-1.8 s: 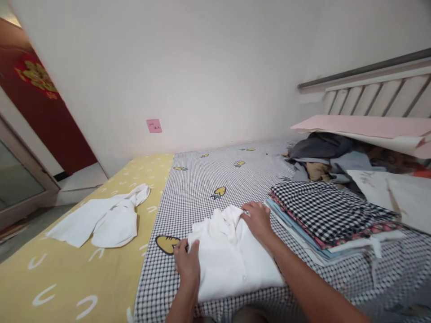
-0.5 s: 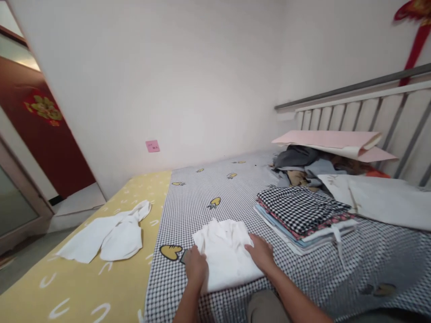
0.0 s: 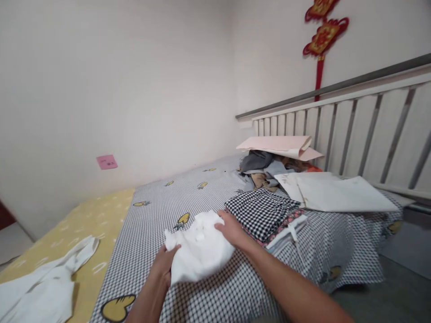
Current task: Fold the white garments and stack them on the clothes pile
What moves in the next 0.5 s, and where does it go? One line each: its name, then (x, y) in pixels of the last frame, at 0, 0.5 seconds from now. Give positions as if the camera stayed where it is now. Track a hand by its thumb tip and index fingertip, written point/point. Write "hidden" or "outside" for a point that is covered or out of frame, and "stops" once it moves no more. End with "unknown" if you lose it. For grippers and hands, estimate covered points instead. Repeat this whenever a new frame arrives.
white ruffled garment: (200, 247) (257, 198)
left hand: (182, 243)/(178, 238) (239, 206)/(230, 203)
right hand: (217, 226)/(215, 222) (273, 184)/(271, 180)

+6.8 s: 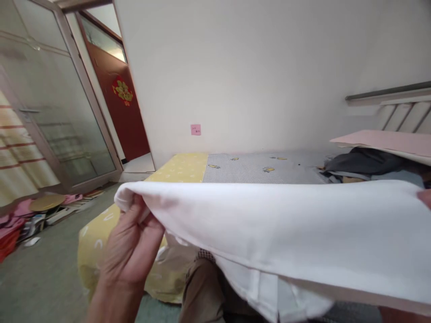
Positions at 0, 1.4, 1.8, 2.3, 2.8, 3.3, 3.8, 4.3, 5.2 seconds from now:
white short-sleeved blouse: (276, 238) (233, 213) (234, 222) (232, 218) stops
left hand: (140, 197)/(137, 182) (195, 220)/(196, 219) (187, 237)/(185, 228) (218, 227)/(220, 217) (215, 228)/(214, 217) (217, 228)/(215, 218) (219, 212)/(217, 208) (217, 210)/(214, 202) (218, 209)/(214, 203)
right hand: (413, 193)/(355, 192) (267, 225)/(269, 221) (286, 242)/(290, 228) (243, 227)/(240, 218) (258, 229)/(260, 219) (255, 220)/(255, 211) (227, 225)/(222, 219) (227, 218)/(225, 216) (245, 208)/(243, 202)

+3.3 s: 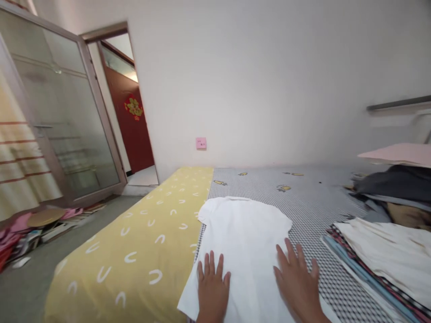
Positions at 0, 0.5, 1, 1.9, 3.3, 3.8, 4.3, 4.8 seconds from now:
left hand: (224, 270)/(222, 254) (227, 248)/(225, 240) (224, 242)/(221, 230) (226, 241)/(221, 230) (241, 272)/(243, 256) (238, 273)/(240, 257) (239, 272)/(242, 256) (244, 271)/(241, 255)
right hand: (276, 263)/(274, 248) (238, 269)/(231, 257) (237, 257)/(234, 252) (260, 241)/(257, 230) (307, 250)/(299, 255) (283, 225)/(283, 228) (287, 233)/(286, 244) (319, 292)/(314, 281)

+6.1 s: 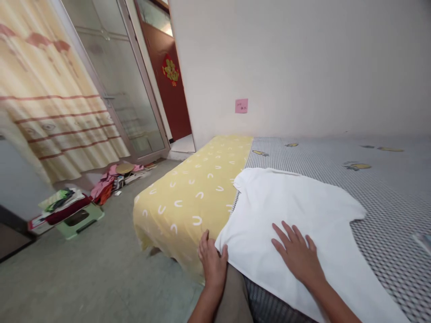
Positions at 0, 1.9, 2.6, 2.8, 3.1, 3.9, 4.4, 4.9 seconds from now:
white short-sleeved blouse: (293, 229) (293, 211) (302, 218) (299, 218) (292, 223) (297, 232) (304, 236) (304, 235)
left hand: (220, 245)/(218, 245) (259, 183)/(258, 173) (278, 195)/(278, 186) (272, 191)/(267, 178) (221, 210)/(220, 211) (273, 269)/(284, 260) (244, 277)/(241, 253) (245, 269)/(249, 264)
right hand: (275, 240)/(275, 226) (265, 240)/(265, 225) (267, 240)/(265, 223) (268, 238)/(266, 223) (272, 237)/(270, 224) (283, 253)/(278, 238) (288, 256)/(283, 240) (287, 257)/(281, 240)

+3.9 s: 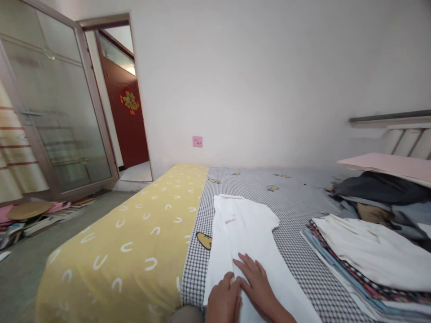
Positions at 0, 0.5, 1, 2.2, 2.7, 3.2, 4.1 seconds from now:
white short-sleeved blouse: (246, 251) (250, 253) (251, 253) (246, 239) stops
left hand: (231, 298)/(239, 283) (205, 322)/(201, 292) (206, 310)/(210, 302) (201, 261)/(205, 244) (223, 241)/(224, 230) (225, 243)/(224, 230) (227, 244)/(225, 231)
right hand: (237, 277)/(233, 263) (241, 278)/(237, 263) (241, 279)/(236, 264) (234, 283)/(232, 264) (238, 241)/(236, 250) (225, 197)/(228, 201) (225, 199)/(221, 194)

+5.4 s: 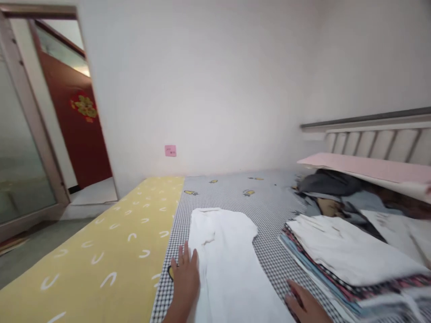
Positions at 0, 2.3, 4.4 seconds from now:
white short-sleeved blouse: (226, 265) (219, 283) (216, 281)
left hand: (195, 266)/(198, 251) outside outside
right hand: (285, 293)/(281, 282) (270, 286)/(267, 282) outside

